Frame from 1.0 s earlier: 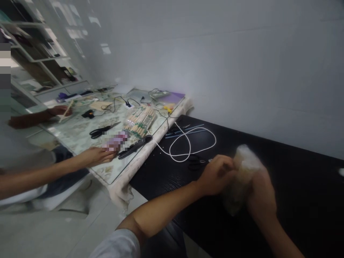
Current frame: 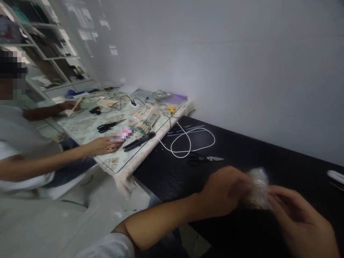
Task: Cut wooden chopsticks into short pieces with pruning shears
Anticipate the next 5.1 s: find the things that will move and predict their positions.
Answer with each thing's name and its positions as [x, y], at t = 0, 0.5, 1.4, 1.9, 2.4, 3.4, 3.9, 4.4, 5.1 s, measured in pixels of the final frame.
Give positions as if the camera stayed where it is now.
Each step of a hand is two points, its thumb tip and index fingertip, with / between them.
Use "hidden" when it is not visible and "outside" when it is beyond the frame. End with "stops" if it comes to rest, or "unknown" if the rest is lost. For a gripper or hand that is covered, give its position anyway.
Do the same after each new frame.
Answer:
bundle of wrapped wooden chopsticks: [256, 192] [250, 191] [248, 190] [252, 183] [254, 178] [240, 177] [229, 174] [207, 163] [213, 171]
clear plastic bag: [258, 189] [254, 188] [252, 188] [254, 182] [258, 177] [243, 177] [232, 179] [227, 186] [286, 186]
left hand: [251, 187]/[252, 190] [234, 181]/[234, 185] [247, 177]/[247, 180] [244, 186]/[250, 168] [246, 175]/[241, 175] [227, 186]/[233, 174] [253, 195]/[231, 151] [194, 143]/[189, 136] [226, 175]/[218, 159]
right hand: [260, 196]/[264, 192] [270, 196]/[270, 193] [270, 188]/[268, 189] [263, 192]/[256, 165] [260, 193]/[257, 164] [229, 193]/[233, 175] [214, 190]/[219, 173] [248, 197]/[237, 182] [261, 188]/[279, 176]

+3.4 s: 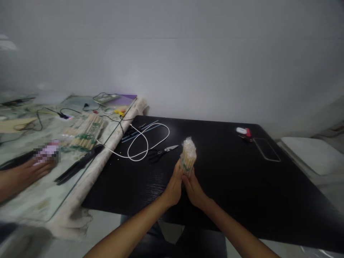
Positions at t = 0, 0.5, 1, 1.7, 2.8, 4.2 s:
bundle of wrapped wooden chopsticks: [188, 158] [178, 159] [153, 160] [163, 164] [197, 164] [178, 147]
clear plastic bag: [188, 158] [178, 164] [180, 170] [216, 151] [241, 152] [241, 152]
left hand: [180, 170]/[184, 157] [193, 169]/[175, 139] [136, 145]/[132, 140] [174, 162]/[167, 151] [187, 176]/[185, 166] unknown
right hand: [183, 174]/[185, 158] [174, 178]/[174, 161] [196, 170]/[189, 162] [205, 158]/[213, 145] unknown

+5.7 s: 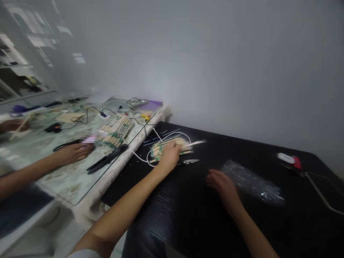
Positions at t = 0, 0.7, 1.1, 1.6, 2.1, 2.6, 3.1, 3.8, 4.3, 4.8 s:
black pruning shears: [109, 158] [109, 158] [109, 158] [109, 158] [109, 158] [109, 158] [109, 158] [113, 156] [160, 152] [194, 160]
clear chopstick sleeve with green print: hidden [181, 165] [179, 161] [188, 178] [197, 170] [215, 175] [224, 177] [218, 178] [220, 183] [212, 190]
wooden chopstick: hidden [181, 165] [179, 161] [188, 178] [197, 170] [217, 174] [226, 175] [216, 173] [221, 177] [212, 185]
wooden chopstick: hidden [181, 165] [179, 162] [188, 179] [197, 171] [217, 175] [226, 176] [215, 174] [220, 178] [211, 185]
left hand: [180, 148]/[180, 148] [175, 159]/[175, 159] [175, 157]/[174, 157] [187, 171]/[184, 171] [193, 174]/[193, 173] [199, 184]/[198, 184] [196, 179]/[194, 181] [116, 160]/[108, 157] [170, 160]/[166, 162] [208, 163]/[207, 168]
right hand: [211, 173]/[209, 171] [222, 174]/[223, 171] [219, 174]/[219, 172] [215, 173]/[214, 174] [206, 176]/[206, 172] [226, 169]/[223, 168] [230, 171]/[225, 173] [215, 176]/[210, 172] [208, 178]/[206, 178] [204, 178]/[204, 195]

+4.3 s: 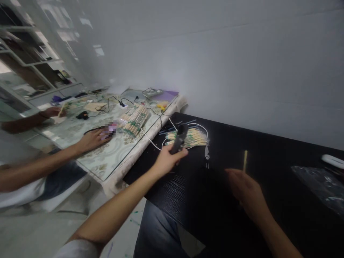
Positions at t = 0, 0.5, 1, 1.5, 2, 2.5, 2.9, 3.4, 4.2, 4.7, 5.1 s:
black pruning shears: [178, 141] [215, 152] [208, 152] [206, 148] [207, 149] [209, 153] [209, 153] [202, 140] [186, 132] [196, 138] [197, 138]
clear chopstick sleeve with green print: [243, 179] [233, 184] [235, 183] [232, 185] [230, 191] [231, 198] [232, 200] [236, 181] [245, 184] [341, 196] [325, 197]
wooden chopstick: [244, 173] [232, 180] [236, 182] [233, 183] [231, 191] [232, 199] [233, 201] [235, 176] [213, 158] [217, 165] [218, 166]
wooden chopstick: [243, 173] [230, 174] [230, 174] [228, 176] [224, 183] [225, 190] [226, 192] [234, 171] [223, 157] [226, 167] [228, 166]
left hand: [188, 150]/[183, 152] [232, 157]/[229, 162] [228, 159]/[229, 156] [218, 148]/[220, 151] [220, 150]/[222, 156] [230, 168]/[222, 158] [229, 165]/[220, 158] [213, 142]/[209, 150] [197, 138]/[189, 145] [205, 145]/[195, 149] [206, 145]/[195, 150]
right hand: [229, 172]/[225, 172] [224, 172]/[222, 189] [222, 175]/[219, 173] [221, 177]/[217, 176] [223, 176]/[216, 178] [220, 180]/[216, 181] [220, 180]/[217, 180] [232, 168]/[221, 171] [240, 180]/[235, 189] outside/[343, 184] [306, 187]/[318, 182]

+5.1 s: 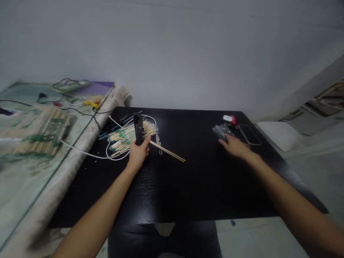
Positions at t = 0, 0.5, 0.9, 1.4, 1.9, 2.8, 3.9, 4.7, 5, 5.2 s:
black pruning shears: [139, 132] [139, 132] [146, 135] [164, 144] [174, 152] [149, 140] [172, 150] stops
clear chopstick sleeve with green print: [227, 142] [220, 144] stops
wooden chopstick: [167, 150] [170, 150] [175, 147] [194, 136] [204, 158] [177, 168] [190, 151] stops
wooden chopstick: [167, 151] [169, 152] [174, 148] [183, 160] stops
left hand: [152, 136]/[144, 144] [153, 136]/[144, 145] [155, 139]/[150, 144] [166, 151]/[162, 154] [169, 157]/[166, 160] [157, 140]/[158, 143] [164, 158]/[165, 152] [166, 158]/[167, 152] [166, 158]/[167, 154] [166, 159]/[165, 158]
right hand: [219, 140]/[223, 135] [195, 145]/[194, 141] [181, 151]/[179, 151] [204, 135]/[205, 136] [192, 142]/[190, 146] [164, 166]/[160, 167] [183, 148]/[180, 149] stops

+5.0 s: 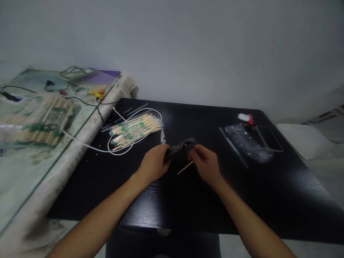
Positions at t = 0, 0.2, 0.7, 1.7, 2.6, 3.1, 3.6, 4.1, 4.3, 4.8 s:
black pruning shears: [178, 149] [177, 149] [177, 149] [177, 149] [171, 144] [168, 143] [160, 136] [162, 137] stops
wooden chopstick: [198, 154] [197, 153] [197, 154] [197, 154] [197, 162] stops
left hand: [170, 158]/[171, 153] [170, 158]/[169, 157] [169, 159]/[168, 158] [167, 158]/[166, 157] [169, 151]/[168, 155] [167, 149]/[166, 153] [163, 144]/[161, 150] [164, 146]/[161, 150] stops
right hand: [189, 149]/[187, 153] [188, 149]/[186, 152] [188, 148]/[186, 151] [188, 148]/[185, 151] [184, 154]/[177, 146] stops

